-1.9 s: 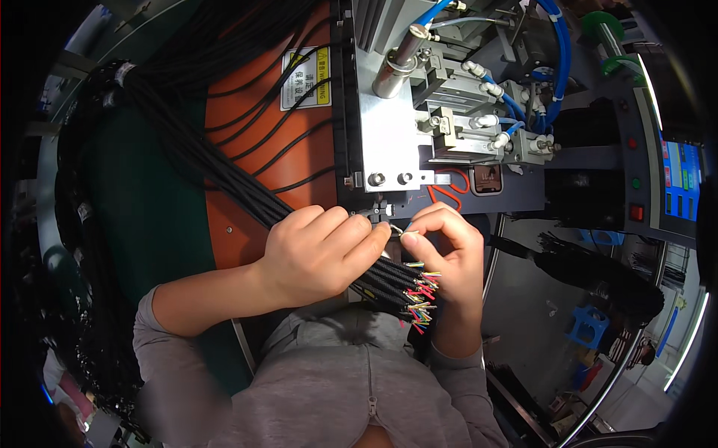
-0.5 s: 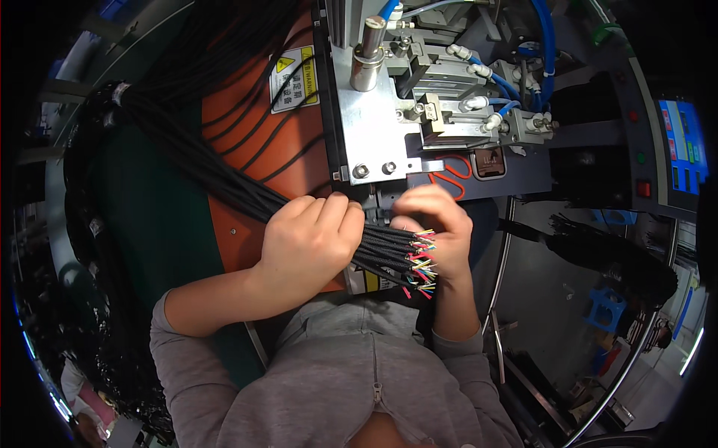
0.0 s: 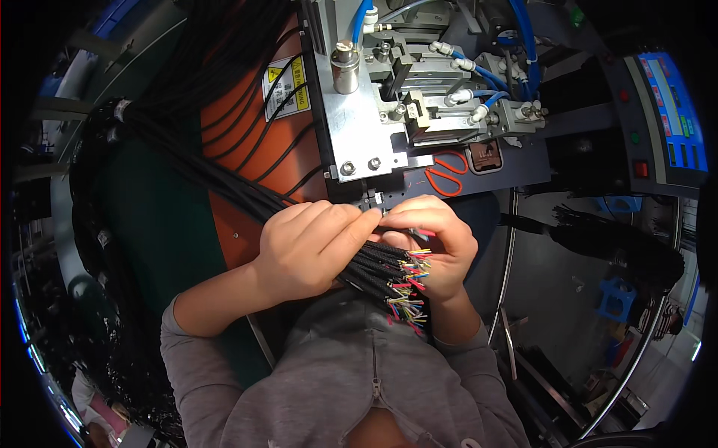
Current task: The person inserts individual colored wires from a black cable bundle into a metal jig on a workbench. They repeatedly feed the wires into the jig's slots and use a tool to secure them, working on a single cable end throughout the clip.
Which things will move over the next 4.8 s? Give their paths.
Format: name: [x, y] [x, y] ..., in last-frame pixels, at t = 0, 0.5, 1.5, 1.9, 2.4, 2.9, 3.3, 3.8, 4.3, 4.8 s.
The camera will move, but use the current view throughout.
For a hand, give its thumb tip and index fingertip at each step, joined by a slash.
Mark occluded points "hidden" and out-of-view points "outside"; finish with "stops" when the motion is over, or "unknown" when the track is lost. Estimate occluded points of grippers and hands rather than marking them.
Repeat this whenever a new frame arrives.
left hand: [371, 251]/[369, 212] [370, 243]/[370, 214] [360, 229]/[379, 203] [361, 217]/[373, 203] [350, 221]/[357, 207] [368, 240]/[374, 216] [372, 237]/[370, 216] stops
right hand: [382, 236]/[391, 217] [383, 215]/[392, 203] [392, 201]/[398, 204] [392, 194]/[397, 199] [387, 198]/[396, 194] [402, 224]/[414, 214] [378, 223]/[398, 202] [384, 217]/[401, 209] [397, 218]/[399, 217] [396, 221]/[399, 215]

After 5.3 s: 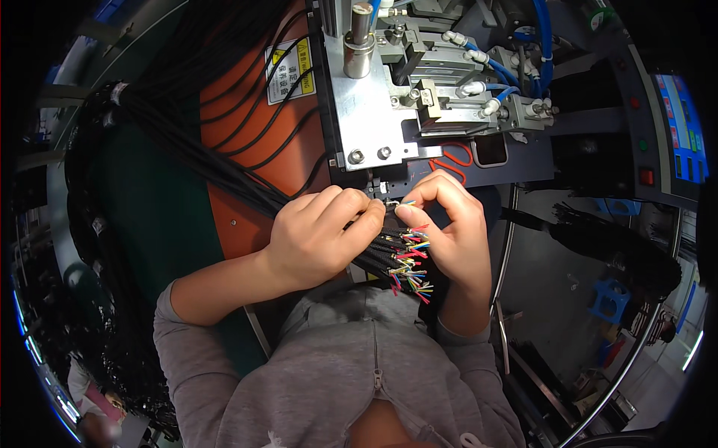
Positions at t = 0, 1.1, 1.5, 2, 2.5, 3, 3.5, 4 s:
left hand: [367, 226]/[376, 204] [361, 219]/[383, 189] [363, 213]/[380, 191] [344, 216]/[349, 202] [384, 231]/[392, 197] [369, 227]/[374, 201] [362, 221]/[372, 203] [365, 219]/[390, 193]
right hand: [397, 210]/[409, 207] [394, 184]/[403, 188] [394, 183]/[400, 187] [390, 180]/[393, 183] [404, 214]/[416, 202] [384, 205]/[391, 194] [399, 211]/[410, 208] [401, 187]/[407, 185]

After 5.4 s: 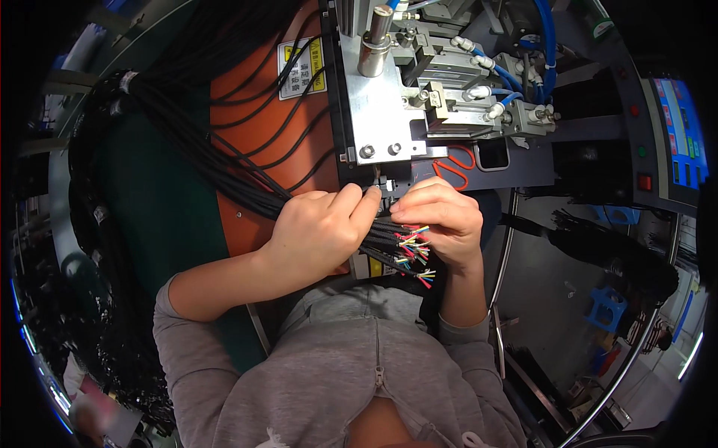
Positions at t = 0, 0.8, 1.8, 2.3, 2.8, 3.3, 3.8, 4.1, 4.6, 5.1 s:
left hand: [351, 220]/[368, 191] [376, 226]/[377, 200] [363, 210]/[391, 188] [365, 208]/[385, 188] [367, 204]/[381, 186] [344, 206]/[349, 196] [375, 232]/[391, 198] [370, 226]/[369, 192] [365, 213]/[366, 201] [369, 220]/[392, 196]
right hand: [405, 227]/[393, 212] [394, 204]/[415, 187] [403, 185]/[406, 183] [402, 183]/[404, 186] [395, 185]/[399, 180] [409, 179]/[416, 178] [398, 216]/[408, 206] [388, 199]/[410, 189] [390, 199]/[404, 197] [408, 192]/[412, 185]

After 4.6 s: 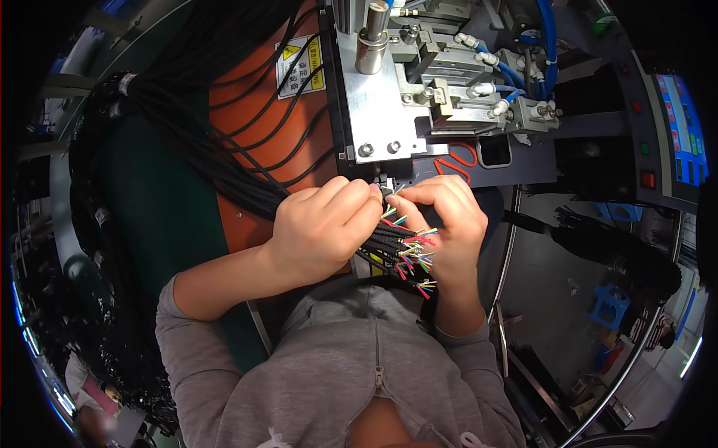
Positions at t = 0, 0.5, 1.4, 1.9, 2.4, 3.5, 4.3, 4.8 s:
bundle of black cables with colored wire ends: [247, 189] [247, 189] [245, 193] [242, 187] [244, 173] [249, 183] stops
left hand: [366, 212]/[366, 200] [370, 219]/[393, 194] [364, 203]/[377, 183] [346, 216]/[359, 189] [379, 217]/[379, 193] [369, 220]/[396, 201] [368, 210]/[395, 189] [370, 203]/[390, 185]
right hand: [391, 198]/[405, 195] [409, 189]/[413, 183] [402, 176]/[403, 183] [376, 224]/[376, 206] [397, 202]/[423, 188] [404, 208]/[412, 206] [404, 183]/[408, 182] [401, 180]/[404, 186]

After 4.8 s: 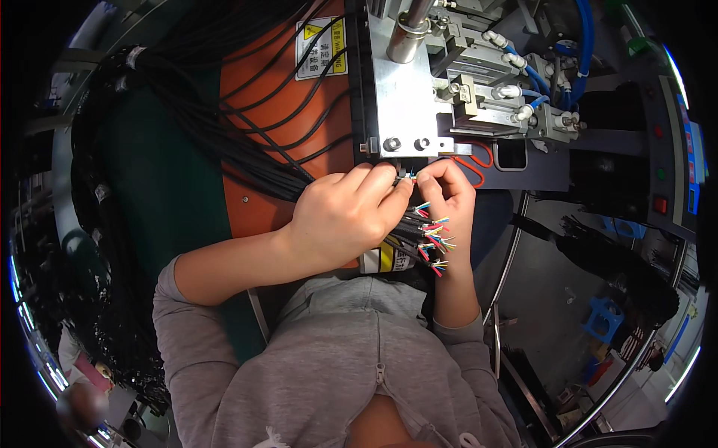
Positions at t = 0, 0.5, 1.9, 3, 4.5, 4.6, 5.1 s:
bundle of black cables with colored wire ends: [258, 171] [255, 169] [253, 166] [204, 181] [253, 187] [252, 188] [254, 179]
left hand: [383, 196]/[406, 180] [372, 199]/[386, 182] [388, 224]/[381, 206] [351, 240]/[359, 215] [373, 202]/[402, 183] [375, 203]/[404, 184] [380, 199]/[402, 184]
right hand: [417, 175]/[419, 181] [413, 176]/[420, 174] [488, 202]/[492, 196] [378, 222]/[389, 204] [417, 183]/[424, 186] [419, 184]/[424, 188] [417, 172]/[418, 175]

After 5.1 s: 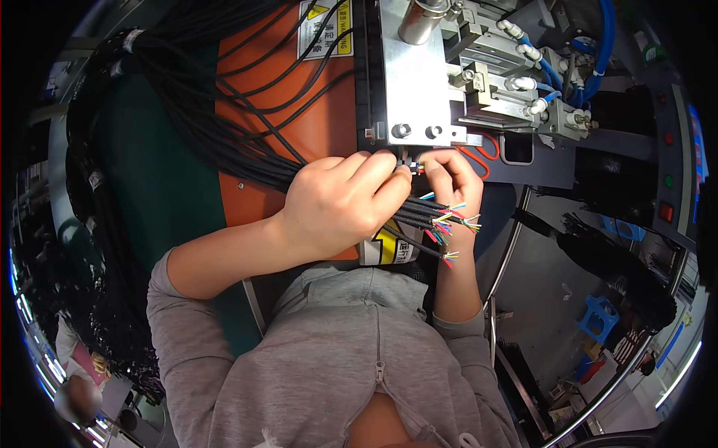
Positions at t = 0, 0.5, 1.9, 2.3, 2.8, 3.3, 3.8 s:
bundle of black cables with colored wire ends: [251, 164] [245, 166] [246, 145] [243, 148] [244, 143] [256, 152] [256, 155]
left hand: [384, 187]/[408, 172] [368, 188]/[380, 171] [405, 214]/[396, 193] [382, 212]/[401, 182] [401, 214]/[411, 189] [386, 201]/[418, 176] [387, 191]/[410, 171]
right hand: [423, 161]/[423, 163] [423, 163]/[428, 164] [418, 202]/[418, 187] [408, 197]/[420, 180] [425, 204]/[427, 193] [430, 170]/[435, 170] [425, 167]/[429, 170]

